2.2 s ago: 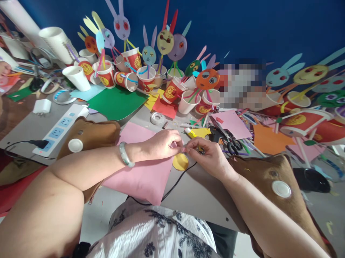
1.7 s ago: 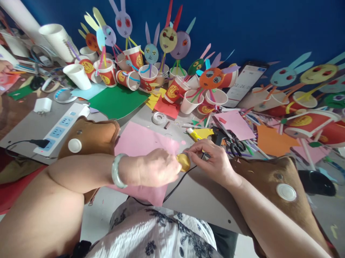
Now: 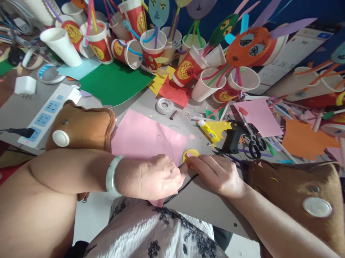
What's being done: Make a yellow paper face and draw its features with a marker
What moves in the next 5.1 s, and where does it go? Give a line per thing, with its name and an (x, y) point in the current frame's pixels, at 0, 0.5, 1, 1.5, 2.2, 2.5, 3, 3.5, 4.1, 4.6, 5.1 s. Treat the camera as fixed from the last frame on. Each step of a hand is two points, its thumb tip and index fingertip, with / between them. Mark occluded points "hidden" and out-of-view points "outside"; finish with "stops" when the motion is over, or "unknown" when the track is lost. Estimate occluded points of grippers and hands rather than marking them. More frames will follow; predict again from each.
small pink paper dot: (192, 137) (192, 137) (192, 137) (192, 137) (192, 137) (192, 137) (191, 136) (191, 136) (201, 156) (196, 158) (196, 157)
left hand: (171, 188)/(171, 175) (171, 184)/(176, 174) (172, 181)/(178, 172) (171, 178)/(183, 167) (171, 176)/(183, 166) (169, 174)/(187, 164) (168, 179)/(183, 167) (171, 180)/(187, 168) (169, 175)/(186, 167) (172, 176)/(176, 171) (172, 177)/(185, 166)
right hand: (194, 164)/(186, 160) (193, 162)/(186, 160) (195, 161)/(188, 160) (192, 165)/(189, 160) (193, 162)/(188, 157) (203, 144)/(199, 141) (193, 134)/(193, 136) (195, 135)/(194, 136) (205, 157)/(203, 159) (202, 166)/(195, 164) (201, 168)/(193, 166)

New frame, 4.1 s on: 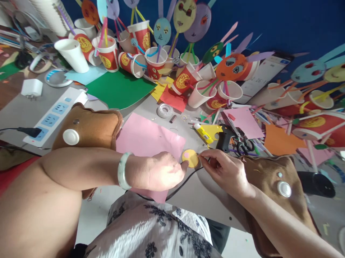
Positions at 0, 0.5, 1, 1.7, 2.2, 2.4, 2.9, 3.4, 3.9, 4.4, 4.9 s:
small pink paper dot: (199, 155) (194, 157) (194, 157) (192, 157) (192, 157) (193, 158) (193, 158) (194, 158) (194, 158) (194, 158) hidden
left hand: (171, 172)/(186, 164) (174, 173)/(177, 170) (174, 174)/(185, 164) (173, 173)/(179, 167) (176, 179)/(184, 165) (175, 178)/(181, 166) (175, 181)/(184, 165) (174, 177)/(188, 162) (172, 175)/(188, 162) (170, 175)/(182, 166) (170, 177)/(182, 164)
right hand: (202, 156)/(200, 158) (200, 164)/(194, 162) (199, 167)/(192, 165) (198, 166)/(194, 164) (197, 167)/(194, 164) (198, 166)/(194, 163) (200, 166)/(192, 165) (203, 174)/(193, 169) (199, 175)/(195, 173) (194, 173)/(192, 167) (189, 176)/(189, 166)

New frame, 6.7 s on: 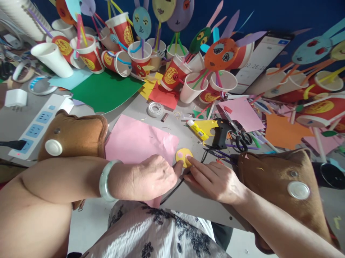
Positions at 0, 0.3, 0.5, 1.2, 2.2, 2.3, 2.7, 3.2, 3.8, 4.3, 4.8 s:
yellow paper circle: (184, 158) (184, 158) (184, 158) (184, 158) (188, 156) (188, 156) (187, 157) (189, 152) (192, 150) stops
left hand: (162, 179)/(180, 165) (162, 178)/(181, 165) (163, 178)/(180, 165) (164, 177)/(181, 165) (173, 176)/(182, 162) (174, 176)/(176, 166) (177, 153)/(178, 155) (193, 151)/(182, 152) (190, 151)/(177, 154) (192, 152)/(184, 157) (191, 151)/(181, 155)
right hand: (187, 173)/(192, 172) (186, 172)/(194, 173) (186, 171)/(194, 172) (189, 168)/(194, 170) (192, 147)/(190, 148) (191, 147)/(190, 148) (192, 147)/(191, 149) (201, 148)/(197, 151) (194, 150)/(195, 156) stops

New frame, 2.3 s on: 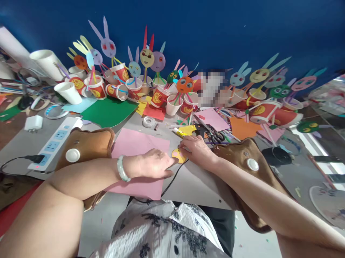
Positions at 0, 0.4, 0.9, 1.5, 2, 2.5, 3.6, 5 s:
yellow paper circle: (179, 156) (179, 156) (178, 150) stops
left hand: (170, 171)/(171, 164) (169, 153)/(171, 155) (181, 148)/(174, 152) (178, 148)/(169, 152) (180, 148)/(175, 154) (179, 147)/(172, 153) (181, 147)/(175, 151) (178, 144)/(172, 150)

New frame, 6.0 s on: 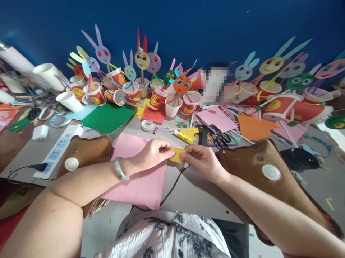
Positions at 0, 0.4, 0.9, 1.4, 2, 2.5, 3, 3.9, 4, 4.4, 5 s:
left hand: (176, 153)/(172, 156) (176, 155)/(170, 158) (175, 153)/(171, 157) (172, 149)/(174, 143) (173, 174)/(175, 160) (172, 174)/(174, 160) (171, 173)/(174, 161) (172, 173)/(177, 159) (171, 174)/(176, 159) (170, 175)/(178, 158) (167, 173)/(176, 160)
right hand: (178, 153)/(183, 158) (178, 154)/(181, 159) (177, 156)/(181, 155) (181, 151)/(181, 149) (180, 153)/(179, 155) (176, 159)/(173, 156) (177, 159)/(173, 156) (169, 170)/(173, 159) (168, 169)/(173, 159) (170, 171)/(175, 163) (171, 169)/(175, 162)

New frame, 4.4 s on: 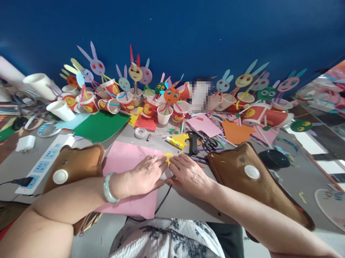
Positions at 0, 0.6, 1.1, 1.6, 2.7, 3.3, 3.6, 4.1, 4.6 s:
small pink paper sheet: (205, 126) (205, 126) (205, 126) (205, 126) (222, 110) (220, 125) stops
white marker with black cap: hidden hidden hidden hidden (198, 121) (198, 122) (196, 119) (213, 115) (204, 162)
left hand: (164, 181)/(171, 164) (161, 179)/(169, 166) (164, 180)/(169, 166) (163, 178)/(168, 167) (163, 176)/(165, 171) (164, 175)/(165, 169) (164, 177)/(168, 171) (165, 178)/(167, 170) (168, 173)/(168, 162)
right hand: (164, 176)/(168, 168) (165, 174)/(168, 168) (166, 172)/(169, 168) (178, 151)/(181, 149) (238, 115)/(240, 110) (203, 124)/(204, 124) (194, 123)/(199, 122) (216, 119)/(221, 117) (212, 167)/(218, 167)

